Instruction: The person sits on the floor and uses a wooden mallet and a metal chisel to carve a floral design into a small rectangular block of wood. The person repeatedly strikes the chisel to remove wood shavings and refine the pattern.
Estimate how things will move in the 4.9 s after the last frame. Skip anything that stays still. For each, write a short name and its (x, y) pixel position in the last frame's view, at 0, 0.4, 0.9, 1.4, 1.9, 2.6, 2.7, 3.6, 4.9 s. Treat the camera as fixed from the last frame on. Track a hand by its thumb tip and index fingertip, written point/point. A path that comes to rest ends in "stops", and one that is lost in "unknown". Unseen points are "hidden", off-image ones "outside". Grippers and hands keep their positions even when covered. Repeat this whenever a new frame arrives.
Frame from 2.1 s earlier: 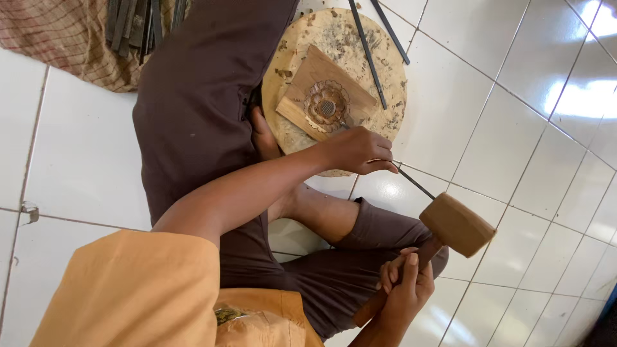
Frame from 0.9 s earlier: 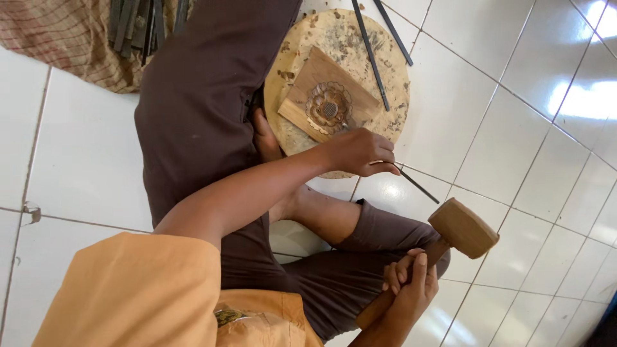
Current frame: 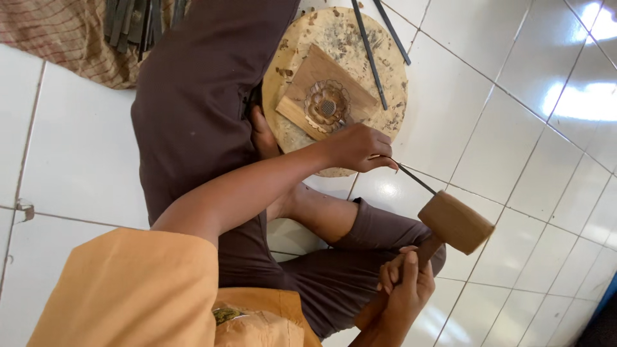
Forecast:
wooden mallet: (444, 233) (451, 241) (452, 238) (452, 236) (452, 234) (457, 240) (459, 241) (444, 246) (427, 242)
left hand: (395, 170)/(384, 166) (392, 178)/(379, 170) (395, 174)/(385, 166) (395, 171)/(389, 166) (395, 169)/(391, 166) (395, 171)/(385, 166) (395, 172)/(388, 166) (390, 175)/(374, 165) (407, 166)/(391, 159)
right hand: (413, 253)/(399, 255) (424, 258)/(410, 261) (424, 257)/(409, 254) (423, 253)/(406, 254) (421, 250)/(404, 251) (429, 255)/(410, 255) (429, 256)/(412, 257) (421, 263)/(406, 264) (415, 260)/(398, 255)

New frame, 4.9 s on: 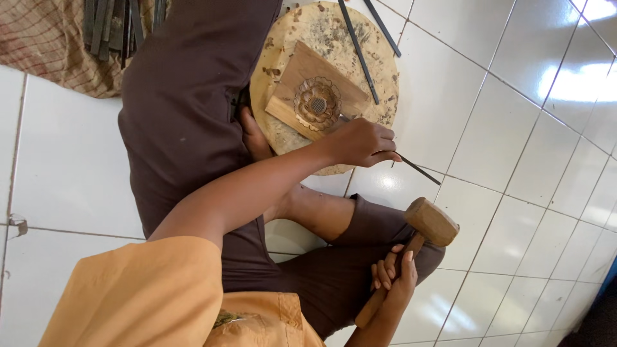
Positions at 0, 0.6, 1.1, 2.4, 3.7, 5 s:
wooden mallet: (422, 235) (421, 234) (420, 234) (446, 221) (444, 214) (430, 219)
right hand: (410, 254)/(394, 249) (410, 252)/(393, 249) (410, 252)/(392, 249) (422, 235)/(406, 237) (424, 228)/(408, 231) (415, 232)/(399, 233)

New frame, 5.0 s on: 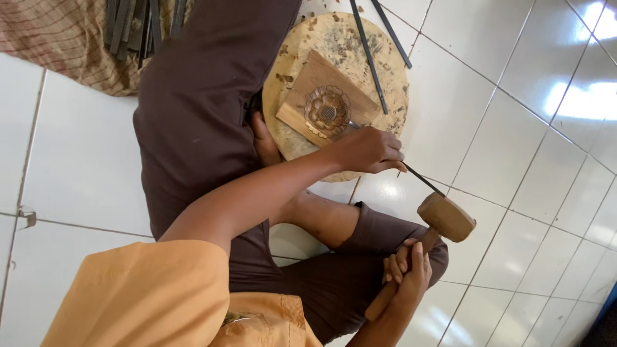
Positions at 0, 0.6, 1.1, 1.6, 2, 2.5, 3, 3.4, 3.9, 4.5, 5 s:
wooden mallet: (436, 230) (452, 220) (463, 212) (467, 211) (459, 209) (458, 227) (463, 232) (464, 230) (463, 223) (456, 225) (449, 218)
thin metal chisel: (396, 159) (397, 152) (399, 151) (399, 148) (397, 145) (397, 156) (400, 156) (400, 156) (397, 152) stops
left hand: (403, 171)/(392, 165) (404, 162)/(397, 157) (405, 159)/(392, 154) (404, 157)/(390, 152) (404, 155)/(392, 150) (403, 168)/(392, 159) (405, 166)/(394, 156) (406, 167)/(396, 158) (405, 163)/(393, 155) stops
right hand: (420, 243)/(404, 243) (428, 233)/(413, 236) (436, 226)/(425, 231) (448, 228)/(433, 229) (441, 227)/(425, 229) (442, 241)/(424, 242) (444, 247)/(428, 246) (439, 247)/(423, 244) (438, 237)/(421, 240) (432, 239)/(418, 241) (430, 235)/(418, 239)

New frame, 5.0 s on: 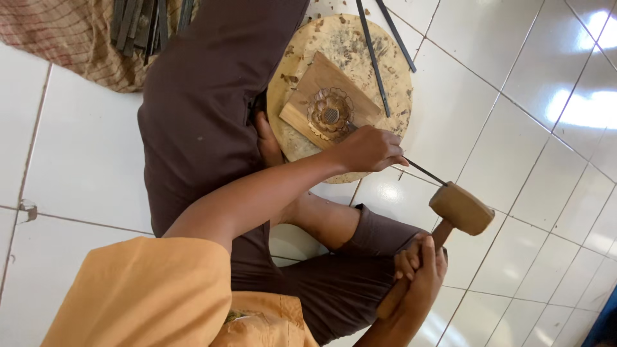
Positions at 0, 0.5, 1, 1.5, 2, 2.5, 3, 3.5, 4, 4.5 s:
wooden mallet: (450, 222) (452, 223) (456, 228) (454, 227) (454, 223) (449, 226) (461, 235) stops
right hand: (432, 238)/(419, 242) (431, 238)/(416, 241) (434, 245)/(418, 246) (429, 242)/(414, 245) (428, 240)/(415, 242) (427, 240)/(411, 244) (435, 250)/(419, 250) (430, 252)/(414, 253) stops

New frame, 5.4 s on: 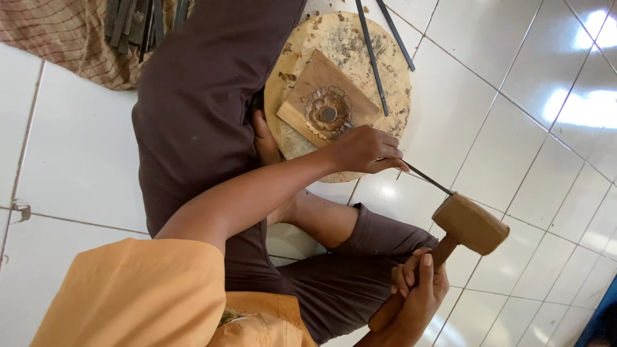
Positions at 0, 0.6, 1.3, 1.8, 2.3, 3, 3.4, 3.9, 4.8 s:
wooden mallet: (457, 235) (459, 235) (442, 249) (428, 250) (423, 254) (434, 252) (434, 251) (438, 247) (471, 214)
thin metal chisel: (398, 159) (397, 160) (392, 164) (383, 165) (374, 163) (390, 165) (392, 164) (397, 159) (403, 149)
left hand: (404, 170)/(398, 163) (405, 172)/(395, 165) (399, 175)/(386, 169) (392, 180)/(364, 164) (381, 179)/(362, 166) (399, 179)/(384, 174) (401, 178)/(388, 172) (407, 173)/(393, 166) (413, 161)/(400, 154)
right hand: (430, 256)/(415, 254) (429, 253)/(414, 255) (408, 263)/(394, 263) (309, 201)/(298, 186) (399, 269)/(386, 269) (410, 269)/(394, 269) (409, 267)/(394, 267) (411, 266)/(398, 263) (451, 235)/(436, 233)

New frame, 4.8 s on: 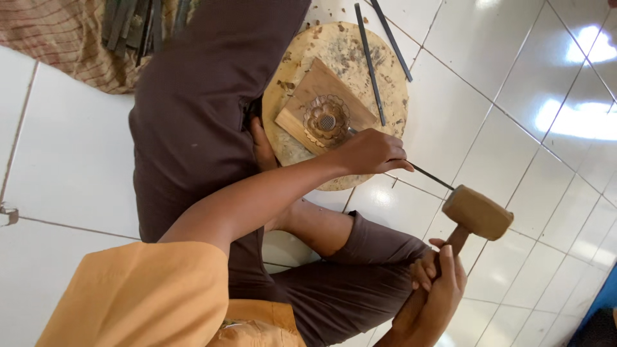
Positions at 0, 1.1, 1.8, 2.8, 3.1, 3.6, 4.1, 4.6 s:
wooden mallet: (467, 227) (459, 212) (459, 211) (454, 230) (468, 225) (467, 217) (469, 210) (486, 198)
left hand: (410, 172)/(398, 164) (408, 163)/(389, 157) (407, 164)/(390, 157) (409, 171)/(398, 161) (409, 167)/(396, 158) (409, 166)/(395, 157) (408, 162)/(398, 156) (411, 157)/(399, 151)
right hand: (447, 247)/(432, 244) (458, 232)/(442, 218) (451, 233)/(443, 214) (442, 252)/(440, 231) (453, 248)/(450, 225) (453, 238)/(450, 220) (461, 232)/(456, 213) (467, 219)/(468, 197)

